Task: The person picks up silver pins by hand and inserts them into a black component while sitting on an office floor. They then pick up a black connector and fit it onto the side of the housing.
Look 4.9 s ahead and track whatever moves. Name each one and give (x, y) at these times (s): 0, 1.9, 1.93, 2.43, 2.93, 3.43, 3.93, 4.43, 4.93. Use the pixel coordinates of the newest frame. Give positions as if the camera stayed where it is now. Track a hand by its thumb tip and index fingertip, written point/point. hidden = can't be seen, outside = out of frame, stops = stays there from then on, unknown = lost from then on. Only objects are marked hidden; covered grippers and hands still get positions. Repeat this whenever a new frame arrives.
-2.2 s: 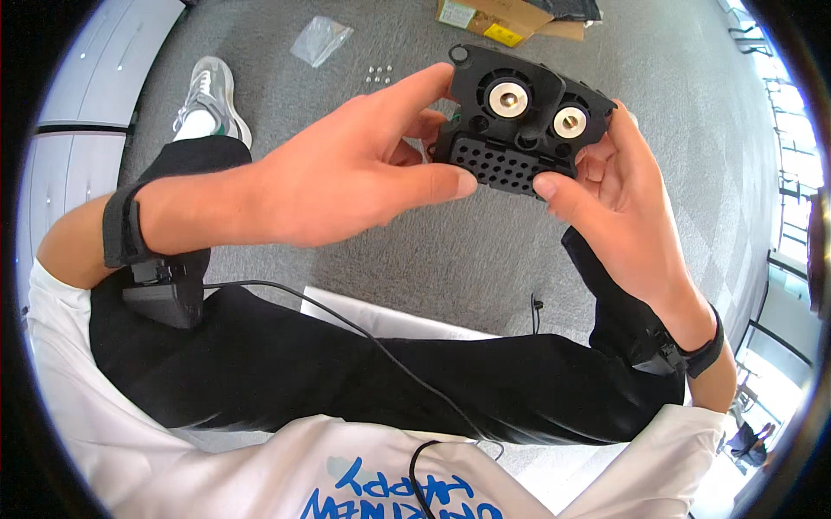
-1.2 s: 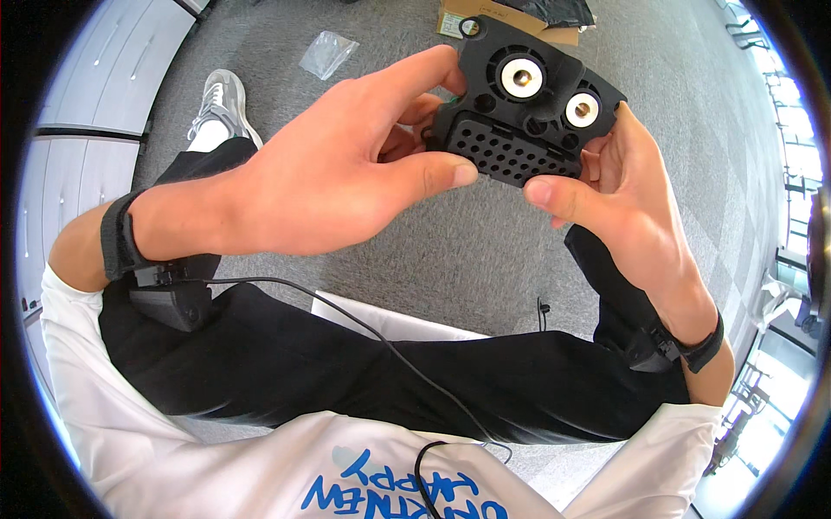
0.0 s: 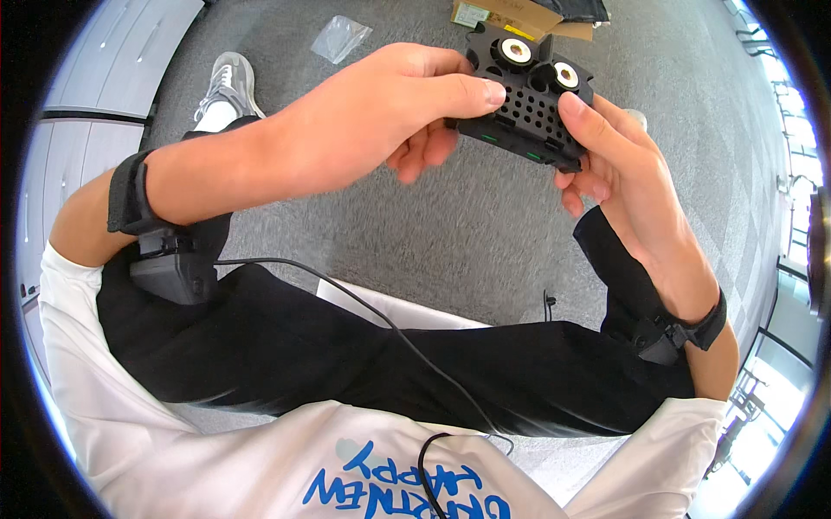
black plastic housing with two round metal terminals: (531, 84) (498, 119) (496, 118) (503, 132) (494, 133) (498, 125) (500, 146) (490, 159) (495, 159)
black perforated connector: (527, 112) (535, 157) (532, 155) (551, 176) (620, 149) (574, 145) (563, 189) (541, 206) (535, 205)
left hand: (510, 91)/(463, 136) (472, 166)/(535, 65) (468, 161)/(532, 64) (470, 183)/(539, 82) (491, 181)/(546, 79) (496, 171)/(535, 61) (499, 209)/(538, 79) (483, 241)/(546, 93) (499, 219)/(551, 97)
right hand: (569, 93)/(545, 135) (632, 176)/(611, 122) (611, 200)/(601, 125) (580, 219)/(572, 152) (660, 165)/(627, 49) (595, 203)/(577, 91) (565, 222)/(570, 131) (540, 260)/(558, 162) (532, 254)/(549, 171)

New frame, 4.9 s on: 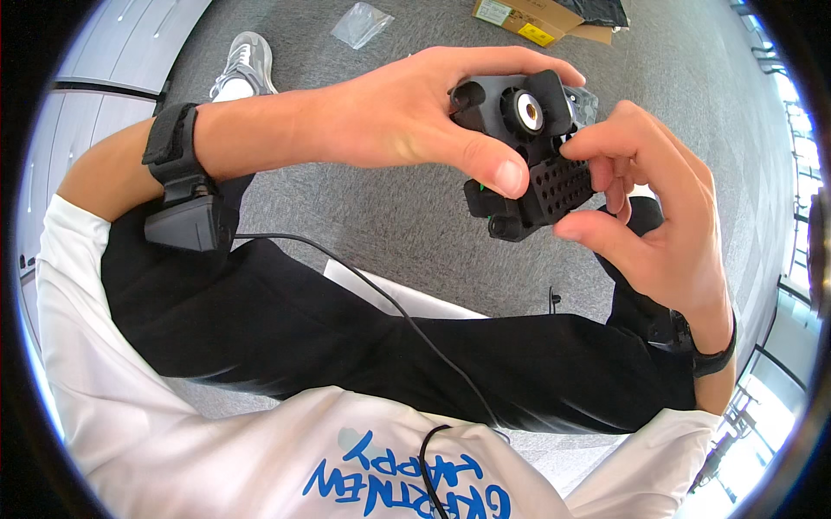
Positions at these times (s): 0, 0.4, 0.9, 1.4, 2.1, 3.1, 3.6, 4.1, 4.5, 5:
black plastic housing with two round metal terminals: (522, 143) (520, 153) (517, 160) (534, 119) (535, 130) (501, 144) (520, 151) (569, 99) (531, 122) (542, 107)
black perforated connector: (558, 189) (556, 202) (537, 210) (563, 167) (557, 178) (482, 180) (493, 186) (545, 126) (513, 157) (529, 135)
left hand: (527, 197)/(575, 90) (523, 211)/(574, 96) (509, 236)/(567, 101) (527, 191)/(566, 50) (511, 218)/(560, 50) (523, 103)/(501, 102) (528, 108)/(509, 103) (543, 82)/(497, 85) (525, 118)/(473, 162) (530, 124)/(482, 147)
right hand: (553, 237)/(573, 158) (559, 231)/(563, 176) (532, 249)/(550, 189) (630, 105)/(603, 107) (582, 145)/(555, 101) (498, 186)/(522, 110) (499, 187)/(509, 97) (560, 113)/(533, 150) (530, 131)/(511, 129) (539, 123)/(557, 190)

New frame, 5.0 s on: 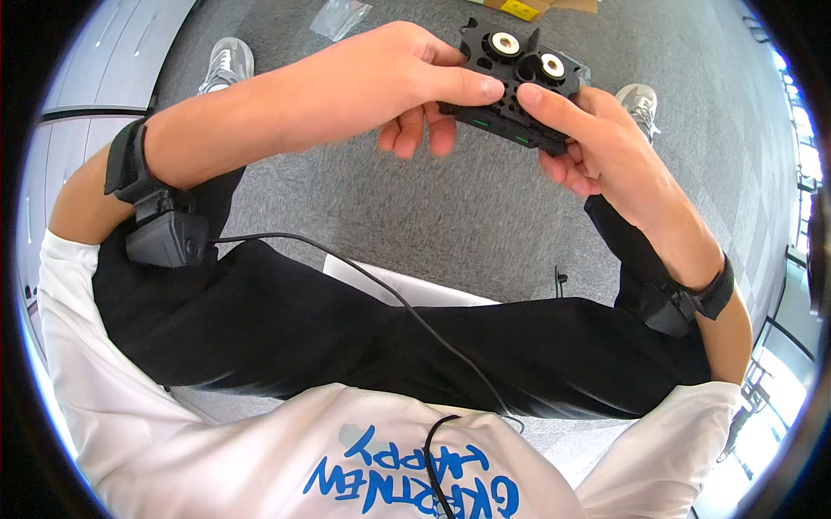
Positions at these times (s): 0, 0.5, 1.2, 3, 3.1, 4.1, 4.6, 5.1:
black plastic housing with two round metal terminals: (521, 75) (511, 73) (521, 41) (528, 38) (530, 35) (564, 56) (550, 53) (528, 46)
black perforated connector: (510, 106) (503, 100) (517, 59) (516, 71) (518, 69) (539, 82) (529, 77) (510, 71)
left hand: (507, 93)/(463, 125) (504, 85)/(463, 111) (509, 42)/(460, 89) (494, 64)/(473, 65) (495, 62)/(476, 61) (511, 84)/(507, 41) (509, 71)/(497, 41) (510, 77)/(496, 79)
right hand: (518, 92)/(548, 163) (515, 92)/(526, 123) (547, 43)/(541, 98) (531, 81)/(530, 42) (534, 78)/(531, 39) (523, 97)/(515, 63) (518, 99)/(518, 99) (516, 91)/(518, 106)

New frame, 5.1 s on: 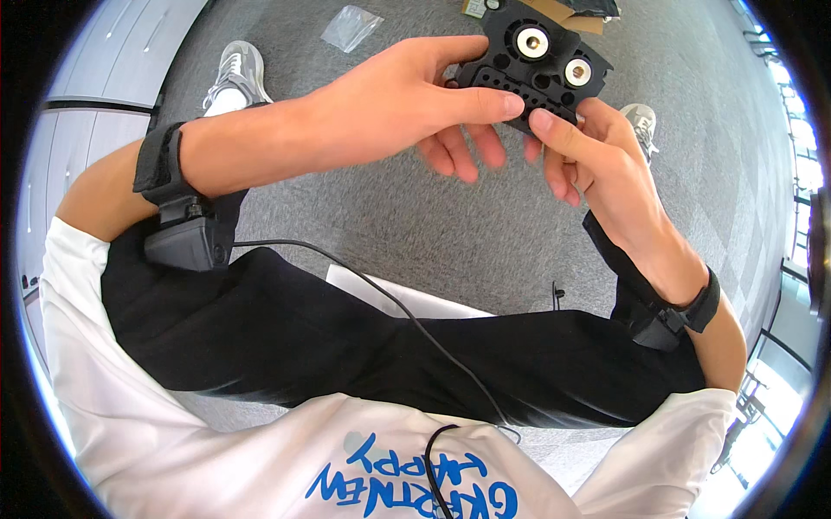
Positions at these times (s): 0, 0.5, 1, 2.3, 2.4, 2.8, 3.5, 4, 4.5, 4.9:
black plastic housing with two round metal terminals: (544, 75) (562, 54) (565, 46) (550, 53) (545, 55) (535, 67) (529, 62) (532, 60) (527, 81) (528, 85)
black perforated connector: (526, 99) (541, 76) (544, 68) (548, 73) (543, 75) (532, 95) (528, 86) (532, 81) (529, 67) (530, 66)
left hand: (529, 107)/(511, 104) (543, 81)/(520, 75) (536, 67)/(518, 69) (531, 38)/(470, 133) (530, 42)/(470, 131) (522, 77)/(478, 120) (517, 70)/(479, 121) (523, 64)/(469, 128) (505, 45)/(472, 103) (509, 44)/(473, 102)
right hand: (532, 119)/(530, 131) (543, 97)/(540, 110) (550, 93)/(546, 106) (586, 80)/(553, 124) (581, 82)/(553, 128) (565, 95)/(553, 133) (563, 91)/(549, 130) (566, 88)/(555, 129) (577, 73)/(572, 139) (580, 71)/(579, 148)

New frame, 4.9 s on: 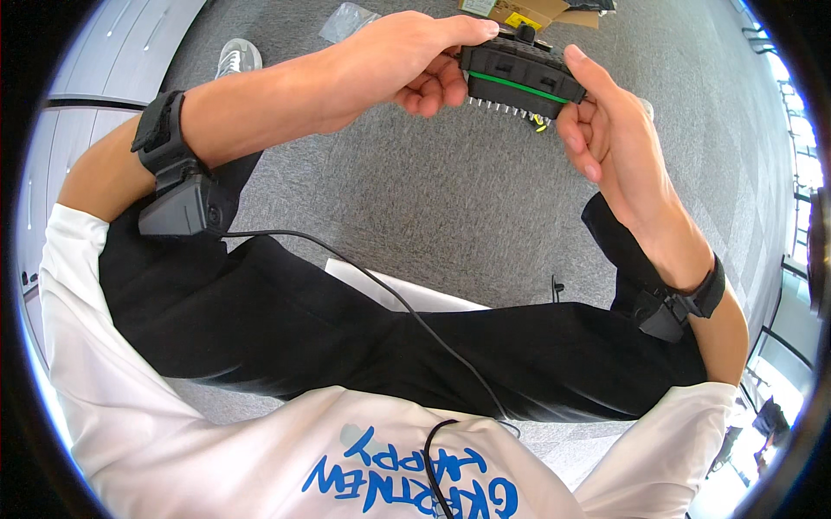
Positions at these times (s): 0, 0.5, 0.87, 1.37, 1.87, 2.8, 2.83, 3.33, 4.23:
black plastic housing with two round metal terminals: (521, 71) (523, 53) (526, 53) (533, 51) (530, 51) (527, 50) (526, 50) (528, 64) (537, 39)
black perforated connector: (522, 52) (522, 65) (522, 74) (524, 80) (523, 79) (523, 77) (522, 77) (515, 88) (524, 66)
left hand: (500, 31)/(467, 90) (503, 51)/(474, 85) (503, 66)/(480, 78) (502, 70)/(482, 64) (502, 71)/(478, 68) (508, 66)/(477, 69) (507, 71)/(475, 69) (516, 91)/(486, 76) (502, 66)/(487, 41)
right hand: (572, 56)/(573, 133) (562, 72)/(551, 114) (558, 75)/(541, 109) (553, 78)/(541, 113) (556, 76)/(543, 114) (549, 83)/(540, 118) (548, 84)/(539, 119) (525, 84)/(525, 116) (541, 63)/(532, 71)

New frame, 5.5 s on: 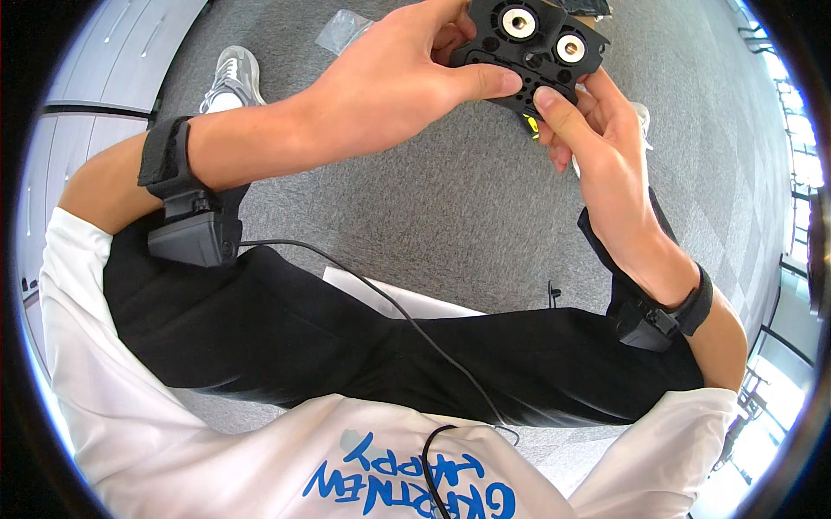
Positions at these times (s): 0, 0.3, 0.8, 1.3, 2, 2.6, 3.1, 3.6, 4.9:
black plastic housing with two round metal terminals: (535, 56) (530, 55) (514, 64) (510, 62) (510, 65) (508, 65) (514, 61) (512, 60) (506, 64)
black perforated connector: (523, 87) (518, 86) (511, 94) (508, 81) (510, 76) (507, 75) (511, 84) (511, 74) (503, 79)
left hand: (518, 81)/(508, 40) (508, 82)/(504, 47) (505, 88)/(477, 72) (486, 51)/(457, 94) (494, 48)/(458, 101) (471, 49)/(455, 102) (475, 64)/(472, 80) (476, 53)/(474, 79) (487, 57)/(456, 93)
right hand: (538, 95)/(534, 74) (533, 95)/(528, 87) (537, 87)/(522, 115) (553, 78)/(527, 118) (561, 74)/(529, 116) (555, 82)/(535, 123) (559, 97)/(544, 121) (560, 94)/(547, 123) (549, 86)/(538, 125)

